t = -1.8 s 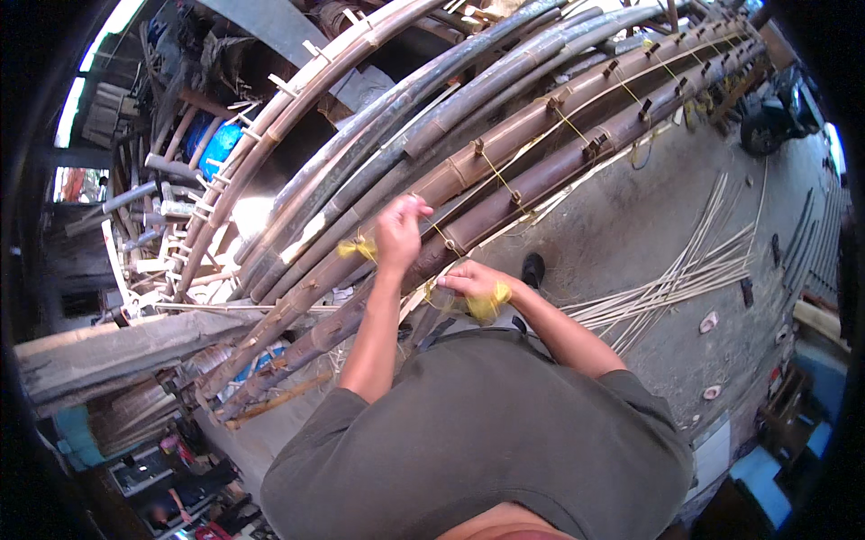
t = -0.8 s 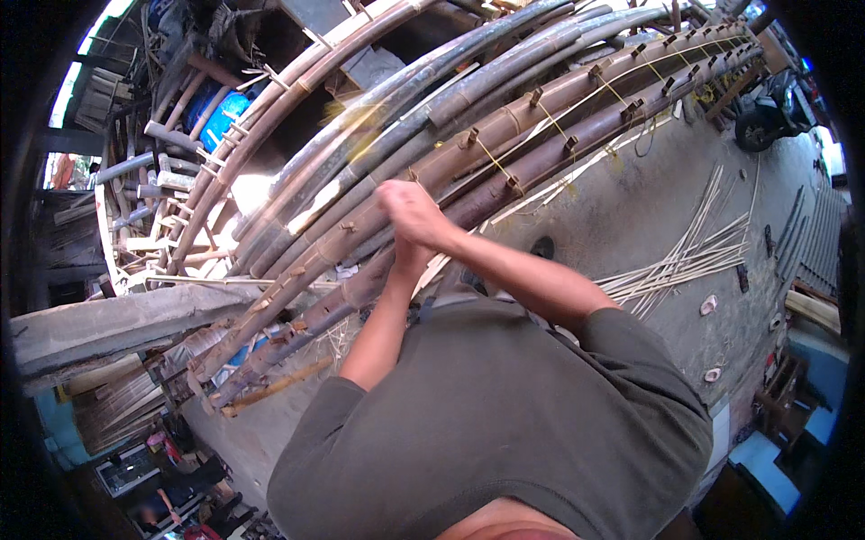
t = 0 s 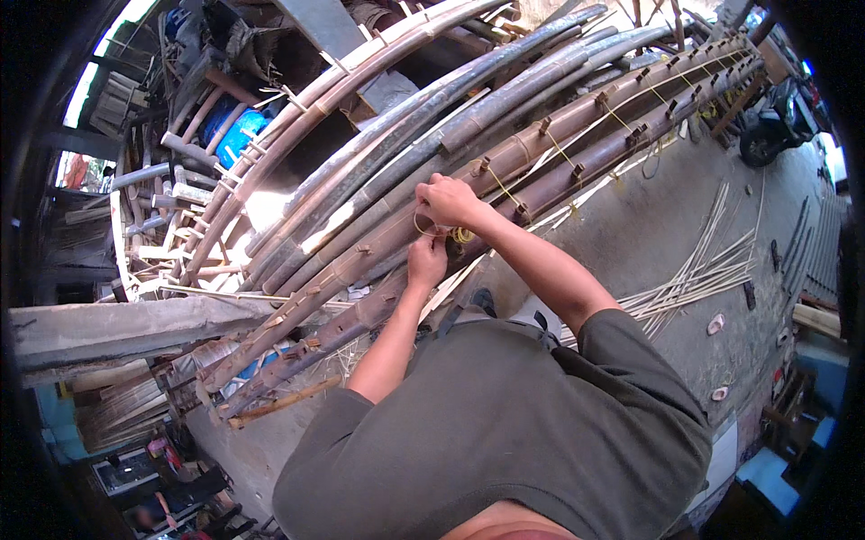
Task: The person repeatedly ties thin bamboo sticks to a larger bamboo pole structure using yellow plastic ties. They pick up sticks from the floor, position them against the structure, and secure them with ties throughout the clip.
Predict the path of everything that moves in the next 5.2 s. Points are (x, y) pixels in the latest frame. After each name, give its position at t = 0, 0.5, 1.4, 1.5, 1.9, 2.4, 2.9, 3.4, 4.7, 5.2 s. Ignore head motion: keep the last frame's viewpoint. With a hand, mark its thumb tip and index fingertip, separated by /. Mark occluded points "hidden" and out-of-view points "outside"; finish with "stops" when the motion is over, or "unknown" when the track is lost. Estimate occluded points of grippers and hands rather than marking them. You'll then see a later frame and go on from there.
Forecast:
thin bamboo stick: hidden hidden hidden hidden hidden (674, 302) (688, 303) (818, 258) hidden (727, 57)
yellow plastic tie bundle: (459, 235) (469, 261) (485, 311) (510, 295) hidden hidden hidden hidden hidden hidden
yellow plastic tie bundle: hidden hidden (405, 146) (434, 159) hidden hidden hidden hidden hidden hidden
left hand: (443, 231)/(444, 228) (444, 232)/(447, 233) (421, 170)/(413, 174) (425, 173)/(415, 175) (621, 155)/(617, 149) (646, 307)/(643, 301) (649, 304)/(646, 300) (679, 246)/(672, 243) (771, 106)/(766, 99) (629, 94)/(624, 97)
right hand: (422, 210)/(428, 189) (446, 238)/(454, 235) (485, 298)/(493, 307) (517, 279)/(509, 287) (630, 271)/(622, 271) (643, 305)/(641, 305) (654, 316)/(651, 318) (764, 282)/(763, 283) unknown

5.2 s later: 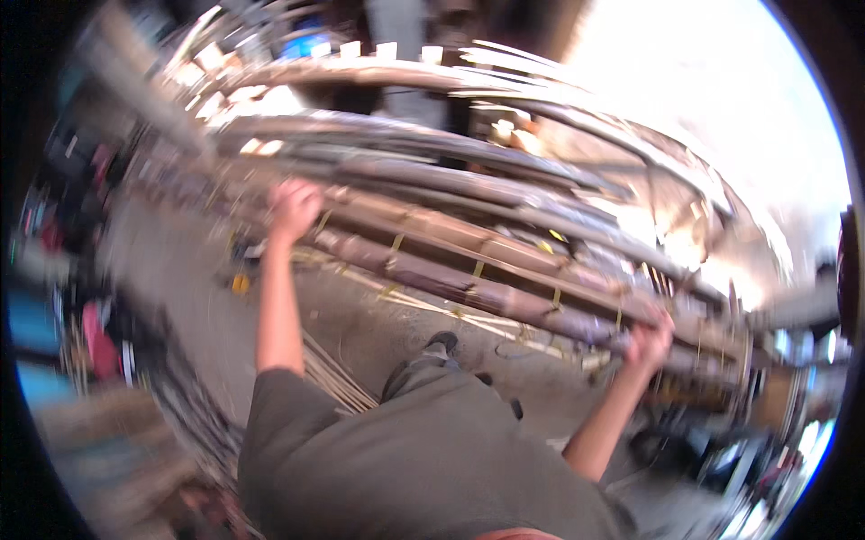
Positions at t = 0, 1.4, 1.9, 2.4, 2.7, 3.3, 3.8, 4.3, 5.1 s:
thin bamboo stick: (473, 255) (712, 359) (728, 348) (726, 346) (724, 346) (722, 342) (739, 353) stops
yellow plastic tie bundle: hidden hidden hidden hidden hidden (715, 349) (712, 391) hidden hidden
yellow plastic tie bundle: hidden hidden hidden hidden hidden hidden (739, 320) (753, 337) hidden
yellow plastic tie bundle: hidden hidden hidden hidden hidden hidden hidden (750, 369) (712, 401)
left hand: (313, 199)/(311, 199) (683, 340)/(670, 338) (705, 336)/(695, 334) (709, 340)/(706, 338) (706, 346)/(705, 340) (709, 343)/(703, 342) (706, 303)/(700, 300) (725, 357)/(723, 352) (746, 332)/(741, 337)
right hand: (668, 326)/(666, 319) (720, 375)/(715, 366) (742, 355)/(743, 357) (702, 375)/(696, 377) (721, 374)/(720, 370) (718, 353)/(714, 356) (720, 390)/(707, 390) (748, 378)/(747, 374) (721, 390)/(715, 396)

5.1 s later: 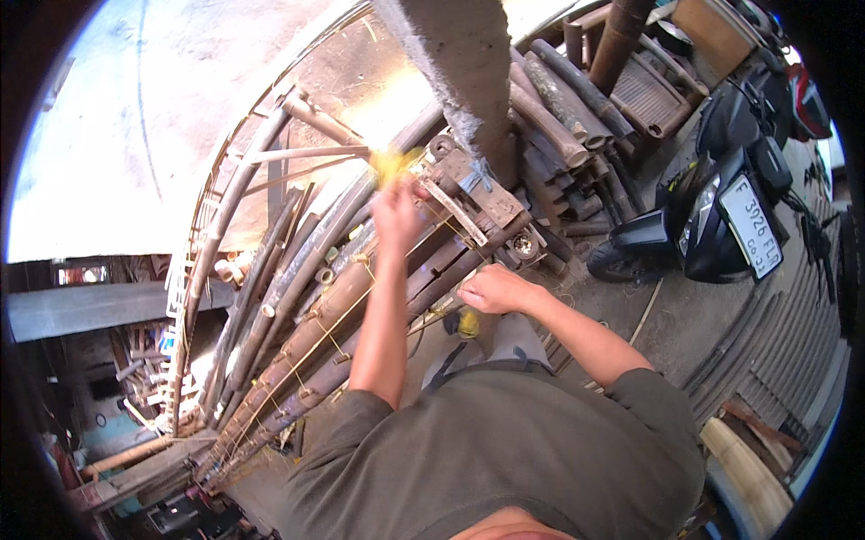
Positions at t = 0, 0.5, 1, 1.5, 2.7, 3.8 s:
thin bamboo stick: (341, 320) (311, 353) (292, 375) (295, 375) (293, 377) (272, 394)
yellow plastic tie bundle: (468, 323) (472, 302) hidden hidden hidden hidden
yellow plastic tie bundle: hidden hidden (196, 327) (341, 396) hidden hidden
left hand: (410, 179)/(421, 186) (327, 244)/(321, 234) (343, 319)/(342, 312) (321, 320)/(328, 318) (302, 363)/(308, 357) (284, 388)/(278, 377)
right hand: (464, 297)/(479, 298) (415, 342)/(417, 334) (271, 330)/(284, 331) (345, 391)/(362, 390) (259, 364)/(277, 371) (242, 407)/(244, 410)

